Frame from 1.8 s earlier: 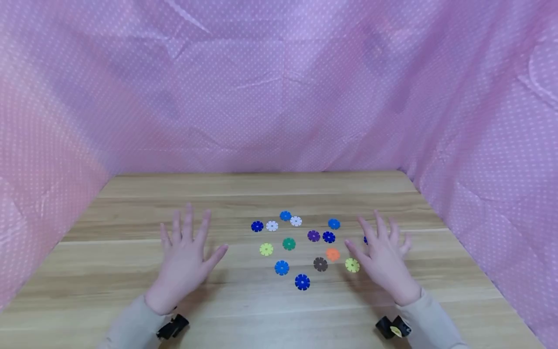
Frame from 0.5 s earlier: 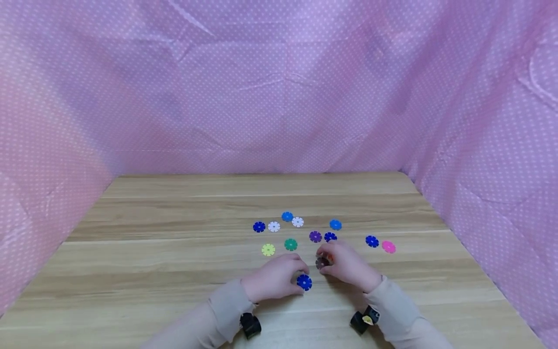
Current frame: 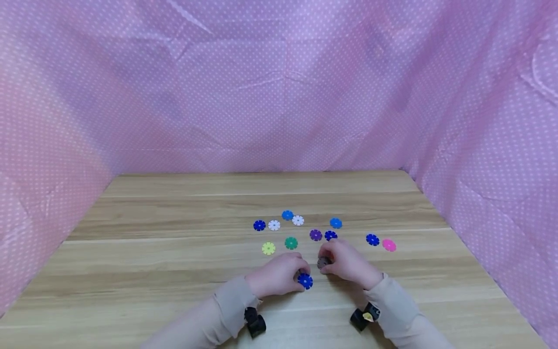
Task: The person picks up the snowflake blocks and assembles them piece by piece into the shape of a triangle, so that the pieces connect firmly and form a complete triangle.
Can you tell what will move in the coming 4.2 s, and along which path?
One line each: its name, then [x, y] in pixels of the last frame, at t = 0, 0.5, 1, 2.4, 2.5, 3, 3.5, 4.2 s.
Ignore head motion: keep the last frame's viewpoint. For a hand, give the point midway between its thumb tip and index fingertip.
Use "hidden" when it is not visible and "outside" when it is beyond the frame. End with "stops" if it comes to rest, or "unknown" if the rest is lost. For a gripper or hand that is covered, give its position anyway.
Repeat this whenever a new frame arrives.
dark blue snowflake block: [305, 281] [319, 287] [319, 287] [302, 249] [301, 249] [295, 249] stops
brown snowflake block: [323, 262] [325, 261] [336, 254] [326, 242] [322, 245] [311, 247] stops
left hand: [307, 287] [310, 285] [321, 293] [300, 246] [300, 247] [294, 246] stops
right hand: [318, 268] [320, 268] [329, 258] [321, 248] [318, 249] [311, 252] stops

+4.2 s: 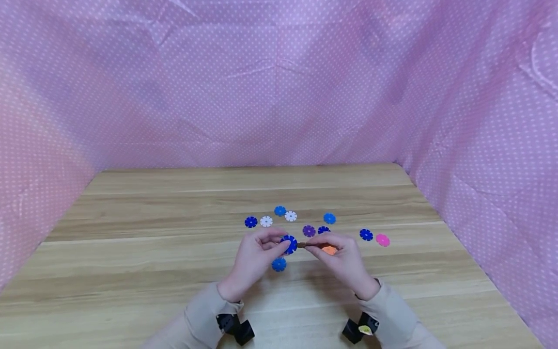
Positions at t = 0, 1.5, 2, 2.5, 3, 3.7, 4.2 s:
dark blue snowflake block: [289, 244] [294, 245] [292, 250] [280, 244] [262, 235] [229, 232] [225, 232]
brown snowflake block: [304, 245] [306, 244] [304, 249] [291, 246] [275, 236] [242, 231] [238, 230]
left hand: [287, 241] [291, 242] [290, 247] [279, 240] [262, 233] [226, 229] [222, 228]
right hand: [305, 249] [308, 249] [304, 254] [291, 250] [283, 243] [269, 260] [270, 265]

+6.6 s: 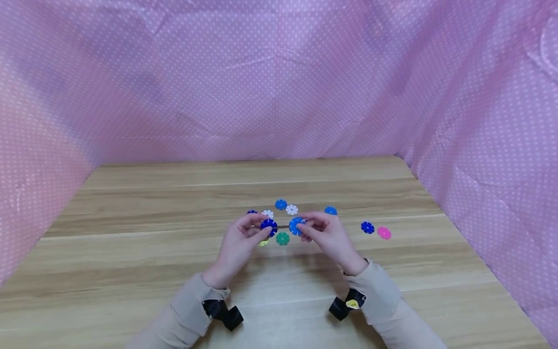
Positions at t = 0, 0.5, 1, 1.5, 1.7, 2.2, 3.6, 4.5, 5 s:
dark blue snowflake block: [269, 228] [270, 226] [275, 223] [275, 219] [275, 218] [279, 219] [278, 205] [272, 202] [257, 201]
brown snowflake block: [282, 227] [283, 225] [288, 223] [288, 220] [288, 220] [292, 219] [287, 212] [278, 212] [264, 211]
light blue snowflake block: [297, 226] [299, 224] [303, 219] [302, 218] [303, 217] [306, 218] [297, 218] [284, 223] [270, 220]
left hand: [267, 226] [269, 225] [273, 223] [273, 220] [274, 218] [280, 217] [276, 202] [272, 207] [257, 207]
right hand: [295, 224] [298, 221] [303, 218] [304, 217] [305, 217] [307, 215] [299, 218] [318, 219] [349, 243]

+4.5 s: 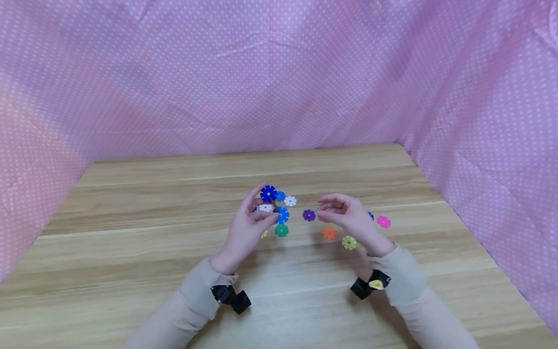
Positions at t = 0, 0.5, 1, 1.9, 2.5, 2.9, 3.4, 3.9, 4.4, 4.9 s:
dark blue snowflake block: [269, 194] [254, 194] [253, 194] [261, 197] [263, 196] [256, 199] [255, 201] [257, 201] [256, 205] [259, 208]
brown snowflake block: [276, 205] [261, 203] [259, 205] [267, 207] [270, 206] [267, 207] [266, 208] [268, 208] [268, 211] [270, 214]
light blue snowflake block: [282, 215] [267, 213] [266, 215] [274, 217] [277, 216] [277, 214] [277, 214] [279, 213] [279, 215] [280, 218]
yellow snowflake block: [349, 242] [349, 242] [348, 242] [348, 238] [321, 219] [298, 223] [290, 220] stops
left hand: [269, 200] [254, 199] [251, 201] [261, 203] [262, 202] [261, 204] [263, 203] [267, 203] [268, 206] [271, 210]
right hand: [317, 210] [348, 233] [345, 247] [347, 241] [322, 223] [298, 226] [292, 226] stops

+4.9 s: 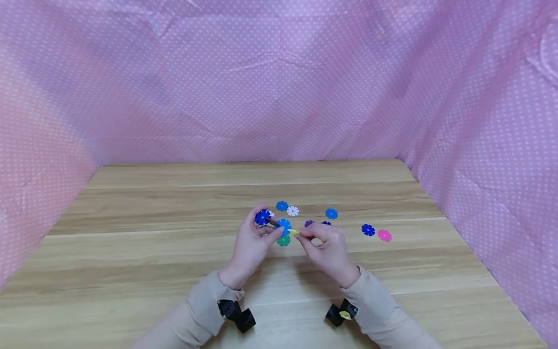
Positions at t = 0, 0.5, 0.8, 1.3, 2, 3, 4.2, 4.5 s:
dark blue snowflake block: [263, 217] [264, 218] [266, 217] [265, 207] [263, 205] [232, 206] [225, 206] [226, 207]
brown snowflake block: [274, 223] [274, 224] [276, 223] [274, 216] [272, 214] [242, 211] [236, 211] [237, 212]
light blue snowflake block: [283, 228] [283, 229] [286, 228] [282, 224] [279, 222] [252, 217] stops
yellow snowflake block: [294, 233] [294, 234] [295, 232] [290, 231] [285, 232] [261, 222] stops
left hand: [275, 219] [275, 221] [278, 220] [268, 209] [263, 208] [238, 207] stops
right hand: [294, 239] [294, 240] [295, 238] [287, 239] [286, 240] [278, 239] stops

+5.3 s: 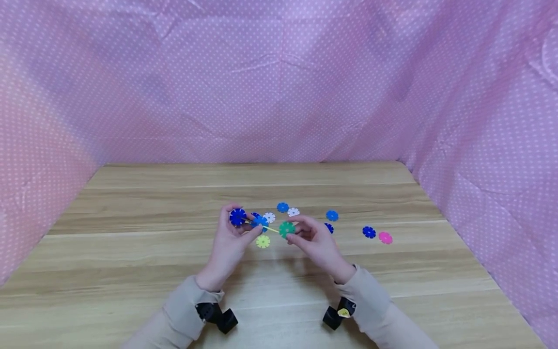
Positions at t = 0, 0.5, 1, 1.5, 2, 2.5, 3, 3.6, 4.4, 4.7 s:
dark blue snowflake block: [238, 217] [239, 217] [241, 217] [244, 218] [247, 220] [247, 215] [252, 205] [275, 187] [276, 188] [266, 188]
brown snowflake block: [249, 220] [251, 220] [253, 220] [255, 221] [258, 223] [257, 220] [260, 214] [279, 199] [278, 200] [268, 200]
light blue snowflake block: [260, 224] [263, 223] [264, 223] [266, 224] [268, 226] [268, 224] [268, 222] [281, 210] [281, 211] [270, 211]
yellow snowflake block: [272, 229] [275, 227] [276, 227] [278, 227] [280, 230] [278, 229] [276, 231] [285, 222] [282, 222] [274, 223]
left hand: [248, 218] [250, 217] [252, 218] [257, 218] [262, 222] [260, 217] [254, 209] [266, 214] [276, 220] [266, 220]
right hand: [284, 231] [288, 231] [287, 232] [288, 231] [288, 234] [285, 237] [286, 235] [288, 231] [288, 232] [306, 224]

